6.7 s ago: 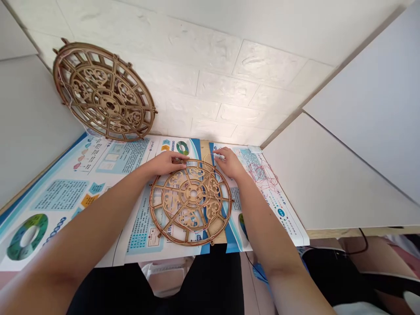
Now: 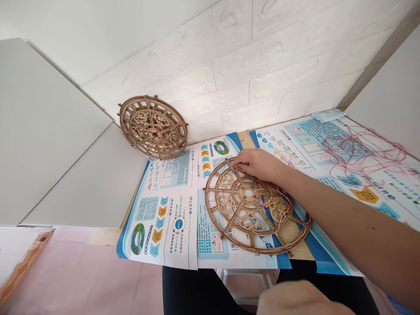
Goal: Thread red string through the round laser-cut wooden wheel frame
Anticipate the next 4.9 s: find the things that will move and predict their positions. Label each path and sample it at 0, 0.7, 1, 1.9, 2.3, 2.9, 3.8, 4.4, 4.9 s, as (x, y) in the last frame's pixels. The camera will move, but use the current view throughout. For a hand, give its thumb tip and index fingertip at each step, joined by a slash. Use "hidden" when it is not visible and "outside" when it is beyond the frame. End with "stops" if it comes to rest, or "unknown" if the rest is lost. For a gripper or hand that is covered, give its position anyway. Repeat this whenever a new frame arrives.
round laser-cut wooden wheel frame: (253, 200) (250, 199) (249, 200) (230, 173) (233, 174) stops
right hand: (237, 163)/(230, 167) (234, 166)/(231, 170) (232, 167)/(230, 171) (219, 162)/(210, 160) (213, 176)/(208, 175) (219, 180)/(208, 176) (224, 190)/(207, 171) stops

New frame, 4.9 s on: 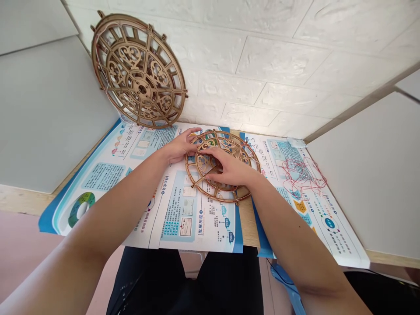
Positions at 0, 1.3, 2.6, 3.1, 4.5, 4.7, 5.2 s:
round laser-cut wooden wheel frame: (222, 164) (223, 164) (219, 156) stops
left hand: (204, 148)/(203, 130) (204, 149)/(203, 130) (196, 146)/(192, 124) stops
right hand: (207, 176)/(197, 153) (205, 181)/(198, 157) (237, 174)/(236, 173) (237, 180)/(233, 179) stops

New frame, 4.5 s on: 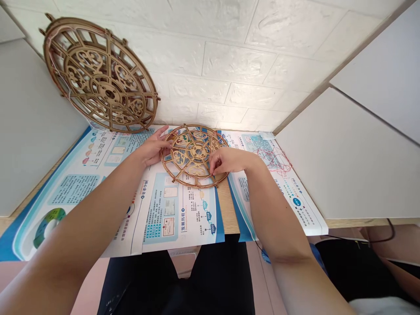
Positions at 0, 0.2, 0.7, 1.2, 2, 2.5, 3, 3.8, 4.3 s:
right hand: (214, 174)/(212, 177) (216, 174)/(212, 177) (215, 173)/(211, 176) (214, 173)/(213, 172) (215, 173)/(215, 170) (217, 170)/(215, 170) (227, 148)/(224, 148) (223, 154)/(220, 155) (227, 154)/(220, 152)

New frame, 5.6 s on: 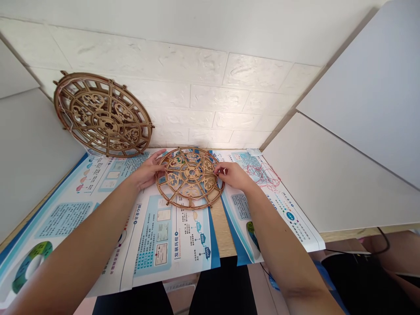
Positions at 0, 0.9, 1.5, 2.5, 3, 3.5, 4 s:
round laser-cut wooden wheel frame: (191, 176) (191, 175) (190, 185) (191, 192) stops
left hand: (169, 169)/(168, 150) (170, 169)/(167, 150) (170, 173)/(173, 155) (172, 175)/(177, 160) stops
right hand: (222, 175)/(215, 175) (218, 174)/(212, 175) (218, 165)/(215, 163) (214, 172)/(212, 174) stops

